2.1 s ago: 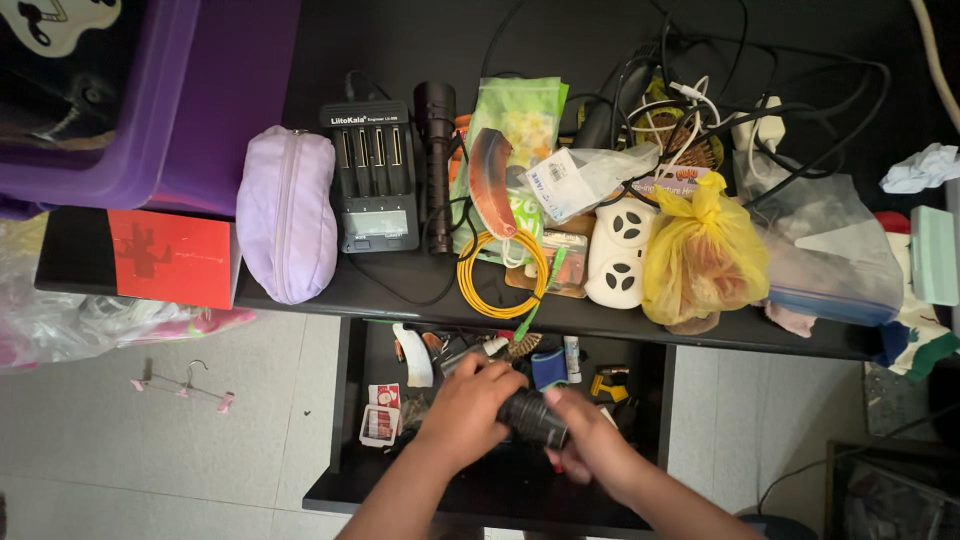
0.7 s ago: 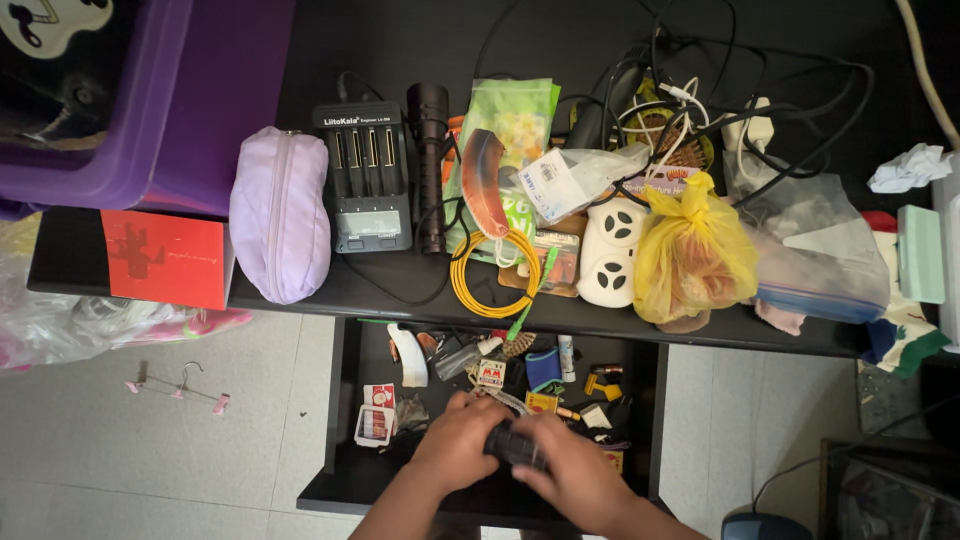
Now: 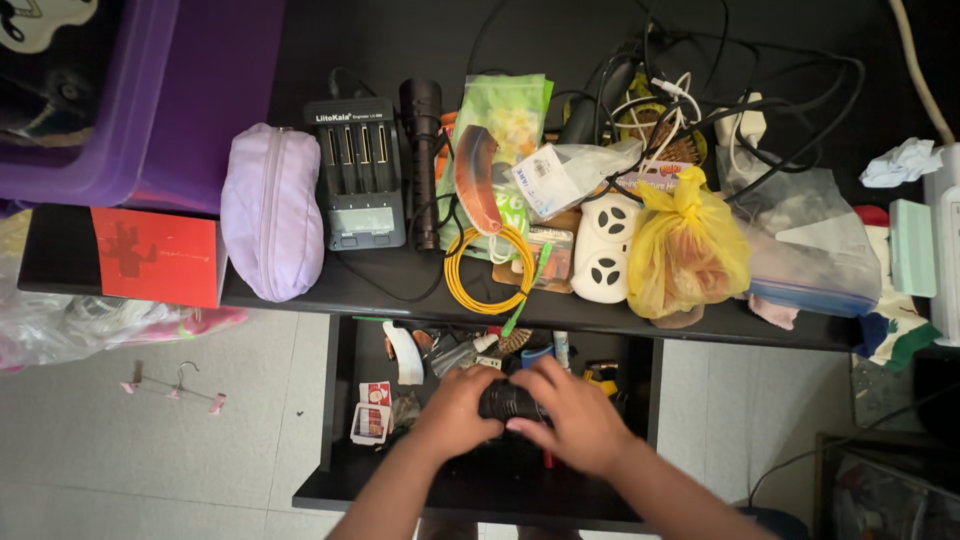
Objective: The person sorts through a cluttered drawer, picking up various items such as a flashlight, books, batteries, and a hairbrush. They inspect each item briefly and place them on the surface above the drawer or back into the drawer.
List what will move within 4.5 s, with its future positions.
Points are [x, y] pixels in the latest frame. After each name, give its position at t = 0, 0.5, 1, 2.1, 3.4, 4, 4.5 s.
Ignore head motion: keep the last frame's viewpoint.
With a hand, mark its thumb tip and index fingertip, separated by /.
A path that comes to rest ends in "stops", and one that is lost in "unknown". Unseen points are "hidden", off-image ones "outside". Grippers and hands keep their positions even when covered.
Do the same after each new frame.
stubby black flashlight body: [497, 401] [500, 407] [511, 335] [509, 376] [566, 367] [537, 380] [556, 370]
black flashlight head: [533, 402] [508, 346] [526, 298] [513, 364] [590, 305] [573, 344] [580, 328]
left hand: [498, 425]/[503, 379] [515, 423]/[525, 399] [536, 345]/[515, 311] [534, 368]/[524, 323] [497, 311]/[539, 366] [547, 424]/[529, 356] [565, 416]/[554, 386]
right hand: [515, 426]/[521, 385] [524, 379]/[494, 330] [492, 322]/[505, 300] [489, 392]/[493, 329] [595, 299]/[559, 309] [549, 338]/[548, 334] [558, 332]/[550, 326]

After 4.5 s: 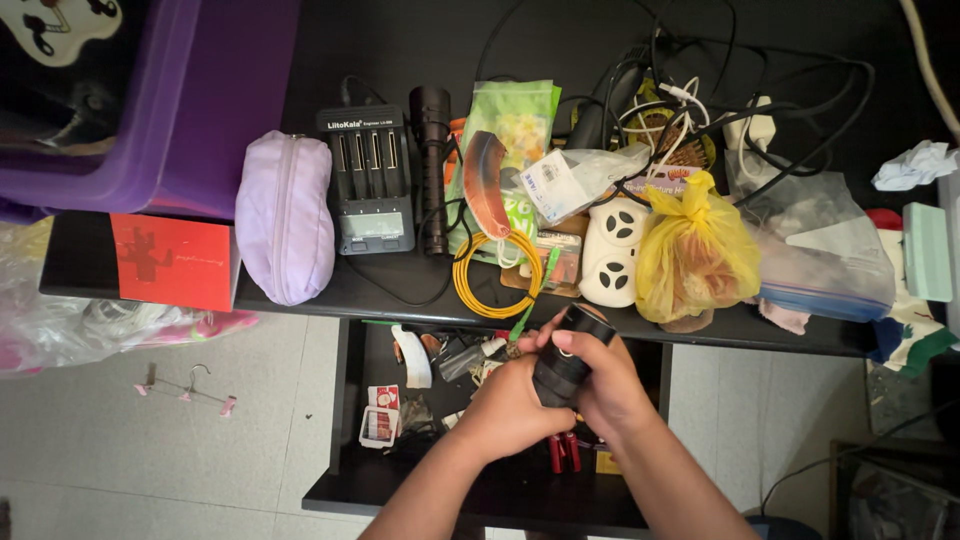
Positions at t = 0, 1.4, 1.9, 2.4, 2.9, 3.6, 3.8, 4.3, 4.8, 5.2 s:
stubby black flashlight body: [558, 375] [543, 349] [533, 364] [521, 367] [522, 365] [513, 369] [514, 368] [509, 359] [512, 348] [528, 414]
black flashlight head: [583, 333] [566, 306] [568, 321] [553, 335] [561, 334] [552, 338] [552, 336] [581, 294] [567, 232] [567, 232]
bunch of dark flashlight batteries: hidden hidden hidden hidden hidden hidden hidden [519, 350] [546, 395] [561, 419]
left hand: [567, 421]/[556, 391] [575, 357]/[532, 331] [573, 385]/[524, 339] [553, 391]/[509, 344] [542, 384]/[522, 362] [543, 404]/[515, 355] [542, 403]/[516, 358] [541, 389]/[514, 329] [531, 375]/[502, 317] [523, 439]/[508, 398]
right hand: [561, 337]/[553, 331] [582, 293]/[562, 280] [562, 324]/[571, 300] [563, 321]/[556, 312] [562, 365]/[541, 324] [558, 378]/[529, 325] [544, 356]/[536, 325] [554, 316]/[559, 271] [561, 277]/[566, 271] [526, 381]/[506, 385]

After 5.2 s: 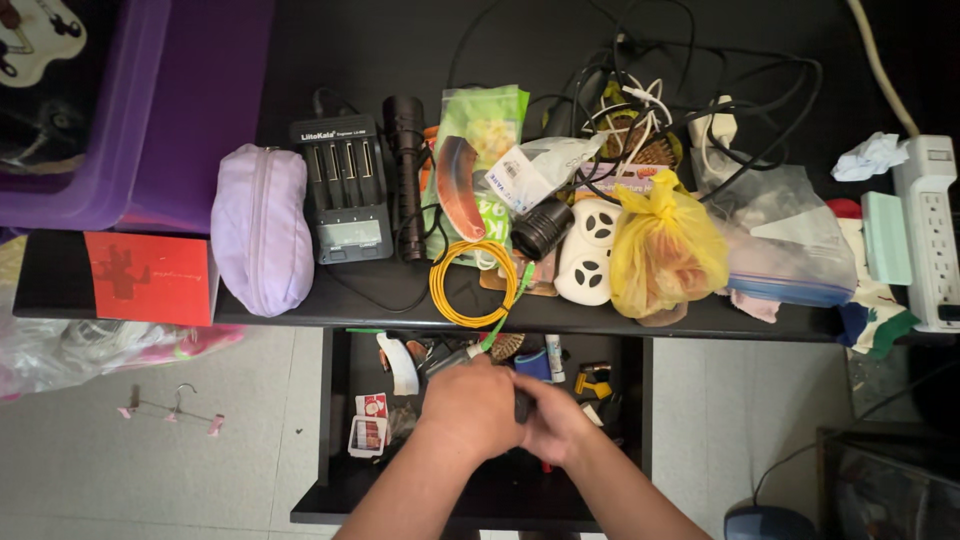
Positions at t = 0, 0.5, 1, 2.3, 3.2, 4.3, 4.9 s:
stubby black flashlight body: [516, 405] [479, 417] [478, 412] [469, 325] [463, 345] [469, 385] [453, 388]
black flashlight head: [542, 228] [542, 228] [542, 228] [536, 333] [514, 379] [498, 434] [481, 438]
bunch of dark flashlight batteries: [553, 411] [568, 432] hidden [550, 401] stops
left hand: [512, 429]/[496, 391] [491, 435]/[466, 399] [484, 445]/[484, 392] [451, 309]/[451, 322] [426, 302]/[440, 303] [453, 320]/[456, 325] [434, 327]/[445, 338]
right hand: [515, 374]/[497, 379] [563, 415]/[564, 411] [557, 408]/[549, 386] [542, 366]/[536, 307] [541, 346]/[497, 391] [495, 438]/[493, 393] [517, 404]/[474, 417]

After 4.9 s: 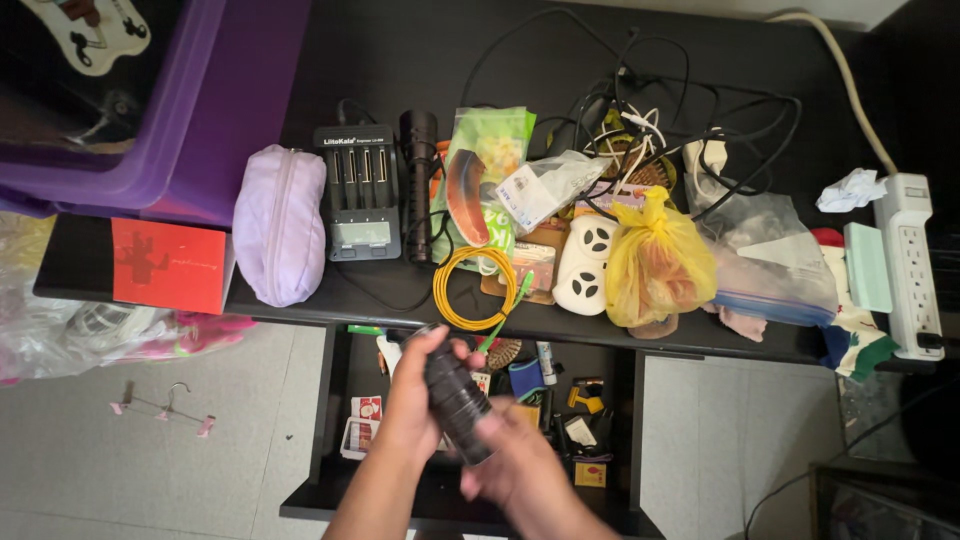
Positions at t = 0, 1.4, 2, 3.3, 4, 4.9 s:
stubby black flashlight body: [451, 388] [553, 244] [553, 231] stops
black flashlight head: [475, 436] [545, 278] [526, 261] stops
red printed plastic bag: hidden hidden [499, 387] [526, 191] [568, 148] [557, 155]
left hand: [438, 327]/[448, 340] [450, 377]/[451, 371] [490, 385]/[487, 371] [447, 331]/[466, 336] [427, 316]/[435, 316] [464, 506]/[468, 498]
right hand: [512, 406]/[470, 418] [525, 288]/[557, 268] [536, 397]/[544, 380] [556, 187]/[537, 186] [546, 169]/[603, 124] [509, 539]/[484, 507]

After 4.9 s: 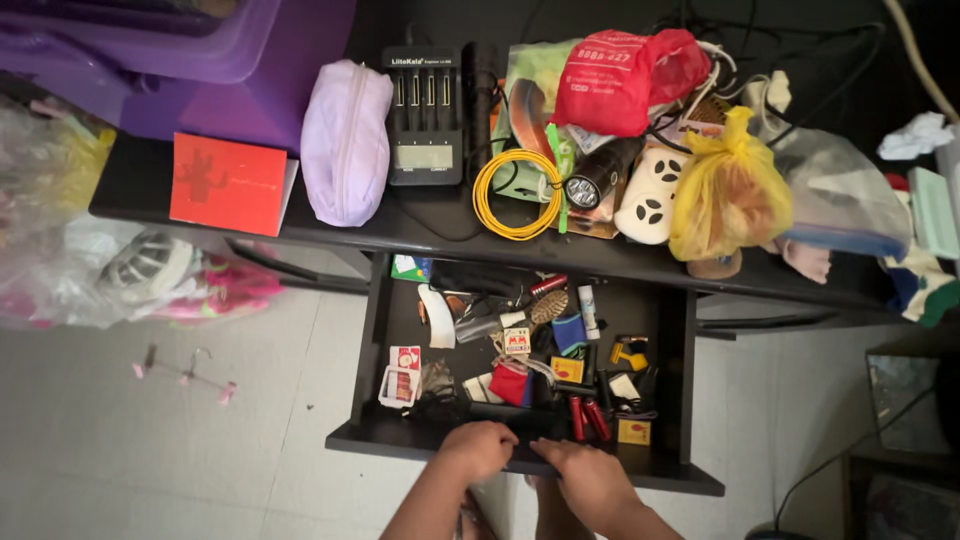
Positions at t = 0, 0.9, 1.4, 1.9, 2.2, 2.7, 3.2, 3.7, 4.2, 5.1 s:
black drawer: [525, 375] [531, 406] stops
white plug adapter: hidden [602, 256] [572, 279] [566, 290] [585, 289] [770, 247] [773, 267] stops
black notebook: [473, 279] [473, 279] [473, 279] [473, 279] [473, 279] [473, 279] [473, 279] [482, 273] [517, 352] [674, 173]
blue-green playing card box: [411, 268] [411, 268] [411, 268] [411, 268] [411, 268] [411, 268] [413, 261] [415, 254] [427, 262] [427, 255]
left hand: [509, 443]/[512, 438] [507, 331]/[505, 279] [534, 340]/[534, 297] [564, 339]/[569, 300] [566, 343]/[576, 288] [500, 308]/[503, 290] [449, 285]/[461, 274] [435, 288]/[434, 275] [417, 278]/[415, 262] [448, 282]/[403, 247]
right hand: [559, 471]/[532, 441] [602, 297]/[602, 256] [589, 313]/[578, 297] [567, 356]/[575, 312] [586, 356]/[594, 329] [751, 284]/[796, 273] [772, 300]/[805, 299] [516, 266]/[532, 258] [543, 326]/[547, 323] [672, 191]/[668, 183]

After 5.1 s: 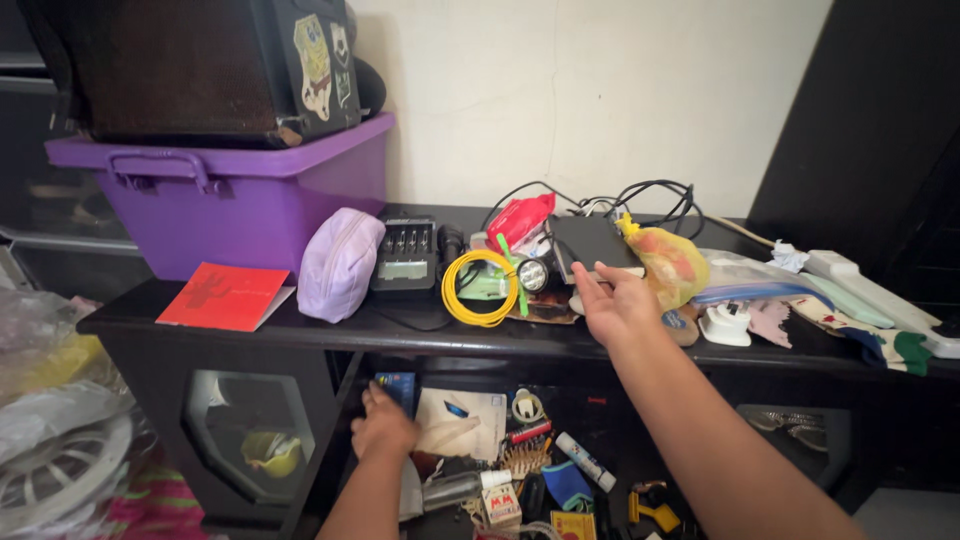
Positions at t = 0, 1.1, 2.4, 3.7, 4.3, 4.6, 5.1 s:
blue-green playing card box: [394, 393] [493, 401] [367, 299] stops
beige booklet: [461, 423] [461, 423] [449, 423] [484, 325] [459, 320] [432, 275] [424, 262]
left hand: [414, 421]/[369, 380] [449, 385]/[488, 399] [390, 334]/[387, 325] [424, 320]/[457, 333] [410, 318]/[433, 316] [365, 296]/[405, 291] [398, 316]/[413, 311]
right hand: [602, 265]/[600, 269] [587, 307]/[603, 275] [479, 419]/[475, 391] [543, 300]/[529, 307] [513, 322]/[504, 309] [485, 288]/[477, 279] [506, 366]/[501, 367]

